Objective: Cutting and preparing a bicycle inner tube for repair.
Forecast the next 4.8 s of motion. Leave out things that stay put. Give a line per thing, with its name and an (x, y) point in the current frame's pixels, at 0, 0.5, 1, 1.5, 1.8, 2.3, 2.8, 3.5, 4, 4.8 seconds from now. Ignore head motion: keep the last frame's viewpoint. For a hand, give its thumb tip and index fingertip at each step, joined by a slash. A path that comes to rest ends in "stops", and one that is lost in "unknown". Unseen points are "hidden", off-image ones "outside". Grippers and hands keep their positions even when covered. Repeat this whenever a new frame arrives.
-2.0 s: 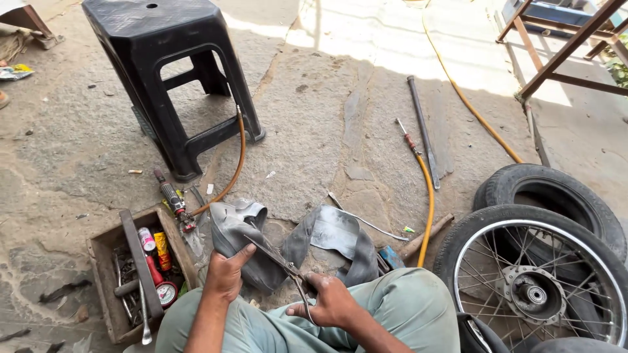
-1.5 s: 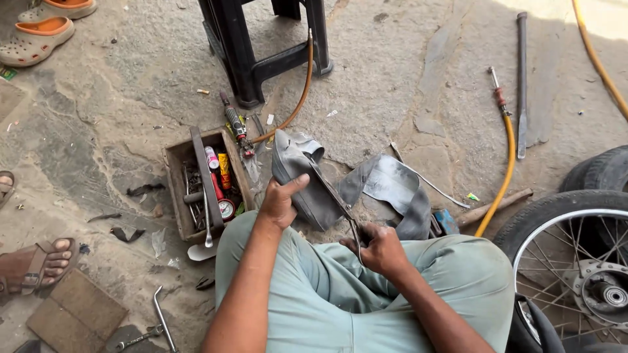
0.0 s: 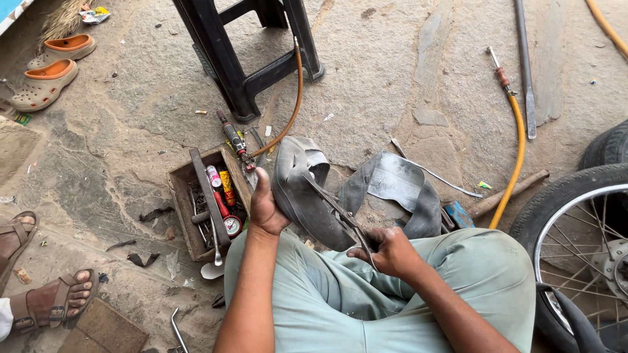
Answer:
grey rubber inner tube: (314, 201) (318, 198) (317, 203) (310, 194) (306, 195) (310, 196) (309, 195) (313, 193) (311, 194) (295, 197)
large metal scissors: (343, 215) (349, 214) (351, 226) (344, 221) (344, 220) (343, 219) (343, 217) (347, 212) (350, 219) (343, 226)
left hand: (271, 171)/(297, 155) (309, 187)/(304, 170) (292, 174)/(305, 170) (291, 181)/(291, 163) (291, 182)/(293, 168) (297, 184)/(300, 170) (293, 183)/(296, 169) (299, 185)/(301, 170) (274, 186)/(288, 167) (265, 189)/(268, 170)
right hand: (349, 255)/(374, 251) (346, 252)/(369, 248) (352, 257)/(370, 247) (340, 253)/(352, 251) (339, 254)/(353, 250) (339, 260)/(355, 246) (337, 257)/(355, 244) (338, 253)/(358, 233) (346, 255)/(368, 246) (341, 262)/(369, 254)

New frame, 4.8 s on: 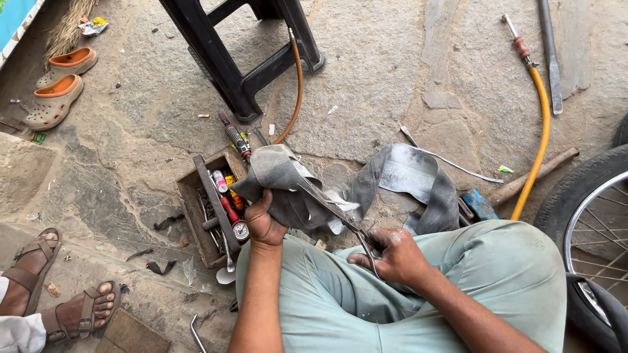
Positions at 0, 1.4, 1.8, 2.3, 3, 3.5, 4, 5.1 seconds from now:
grey rubber inner tube: (299, 196) (310, 191) (311, 189) (309, 183) (323, 201) (314, 197) (309, 210) (319, 204)
large metal scissors: (349, 224) (344, 215) (351, 211) (369, 204) (370, 206) (368, 218) (353, 221) (357, 216)
left hand: (267, 191)/(269, 170) (286, 192)/(290, 171) (272, 194)/(294, 172) (274, 196)/(289, 168) (286, 183)/(304, 180) (292, 196)/(289, 179) (282, 189)/(285, 177) (316, 206)/(316, 189)
right hand: (349, 261)/(379, 251) (342, 261)/(366, 257) (350, 254)/(374, 253) (368, 240)/(392, 235) (376, 231)/(395, 230) (370, 245)/(390, 239) (357, 258)/(381, 247) (355, 266)/(375, 238)

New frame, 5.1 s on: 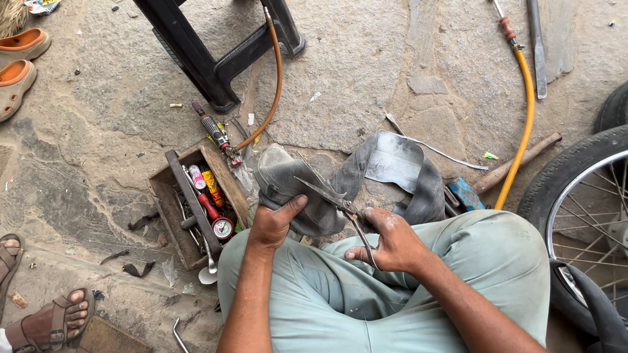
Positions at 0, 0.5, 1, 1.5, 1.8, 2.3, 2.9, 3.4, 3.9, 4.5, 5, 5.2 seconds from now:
grey rubber inner tube: (306, 196) (301, 193) (312, 193) (302, 198) (287, 186) (293, 189) (296, 190) (295, 193) (296, 193) (296, 200) outside outside
large metal scissors: (346, 208) (347, 210) (352, 207) (353, 207) (339, 203) (346, 204) (342, 205) (341, 215) (336, 210) (341, 214) (422, 25) (473, 21)
left hand: (303, 199)/(302, 181) (295, 196)/(293, 178) (313, 205)/(314, 189) (262, 178)/(281, 157) (272, 183)/(260, 157) (278, 185)/(271, 161) (280, 184)/(273, 163) (278, 185)/(272, 163) (277, 187)/(269, 165) (252, 199)/(269, 165) outside outside
right hand: (346, 260)/(366, 229) (347, 250)/(372, 239) (347, 251)/(372, 229) (356, 240)/(378, 229) (344, 247)/(370, 237) (347, 248)/(369, 222) (340, 255)/(361, 226) (333, 251)/(351, 239) (331, 255)/(351, 238) (333, 250)/(355, 238) (380, 69)/(392, 87) (410, 58)/(440, 73)

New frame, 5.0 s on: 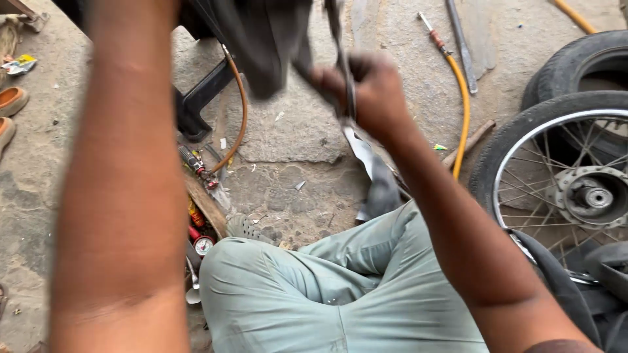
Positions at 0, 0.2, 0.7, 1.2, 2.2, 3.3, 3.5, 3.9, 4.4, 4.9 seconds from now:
grey rubber inner tube: (275, 39) (392, 15) (315, 186) (299, 192) (306, 177) (317, 176) (319, 176) (300, 178) (296, 176) (304, 181)
large metal scissors: (341, 54) (367, 47) (334, 210) (330, 215) (339, 204) (342, 202) (344, 199) (341, 206) (334, 211) (338, 207)
left hand: (274, 32)/(275, 22) (268, 29)/(264, 17) (291, 187)/(295, 177) (279, 180)/(283, 172) (293, 189)/(296, 174) (313, 196)/(317, 180) (313, 199)/(319, 183) (234, 182)/(284, 168) (270, 195)/(274, 172) (285, 200)/(291, 175)
right hand: (315, 87)/(330, 101) (328, 75)/(356, 85) (326, 232)/(343, 241) (329, 247)/(351, 243) (332, 240)/(357, 234) (337, 236)/(348, 242) (338, 235)/(351, 243) (345, 244)/(366, 241) (339, 248)/(351, 249) (339, 242)/(351, 246)

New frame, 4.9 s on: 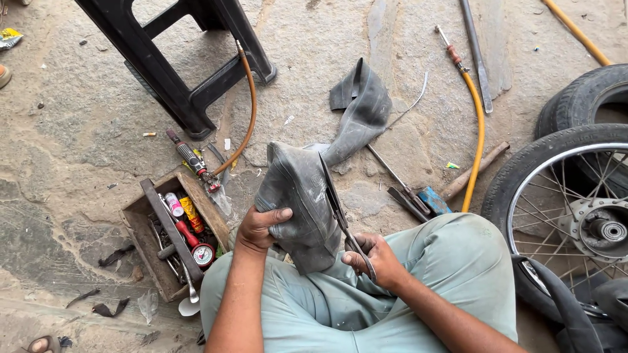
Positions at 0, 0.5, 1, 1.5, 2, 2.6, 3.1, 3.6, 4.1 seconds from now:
grey rubber inner tube: (309, 191) (310, 192) (305, 193) (318, 185) (304, 115) (295, 200) (303, 195) (307, 196) (302, 200)
large metal scissors: (341, 221) (342, 220) (341, 222) (355, 204) (375, 175) (334, 225) (335, 218) stops
left hand: (288, 212)/(294, 184) (292, 218)/(302, 197) (291, 216)/(298, 193) (265, 167)/(305, 158) (270, 168)/(273, 101) (260, 207)/(261, 183) (280, 216)/(283, 184) stops
right hand: (342, 258)/(352, 262) (345, 252)/(353, 258) (351, 261)/(355, 265) (357, 235)/(358, 236) (370, 235)/(387, 225) (331, 268)/(348, 240) (335, 263)/(350, 239) (337, 264)/(347, 235) (340, 268)/(354, 254)

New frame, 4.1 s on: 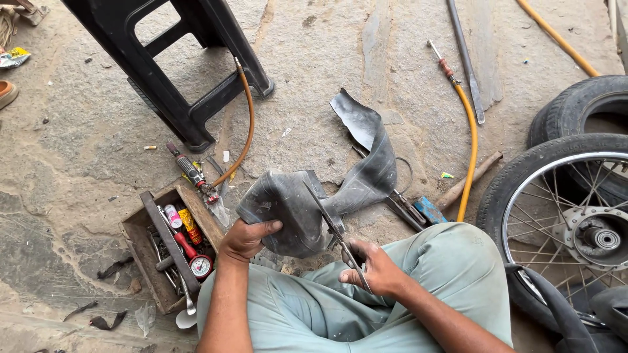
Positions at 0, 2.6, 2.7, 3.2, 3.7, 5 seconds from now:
grey rubber inner tube: (299, 211) (287, 225) (288, 227) (310, 221) (310, 219) (311, 214)
large metal scissors: (335, 230) (302, 257) (321, 250) (336, 247) (339, 246) (337, 239)
left hand: (279, 223)/(282, 198) (261, 224)/(261, 210) (269, 214)/(267, 203) (304, 218)/(298, 201) (309, 220)/(305, 204) (319, 235)/(321, 226)
right hand: (338, 279)/(352, 265) (317, 283)/(337, 277) (324, 286)/(345, 280) (331, 290)/(352, 266) (335, 282)/(353, 284) (335, 282)/(348, 288)

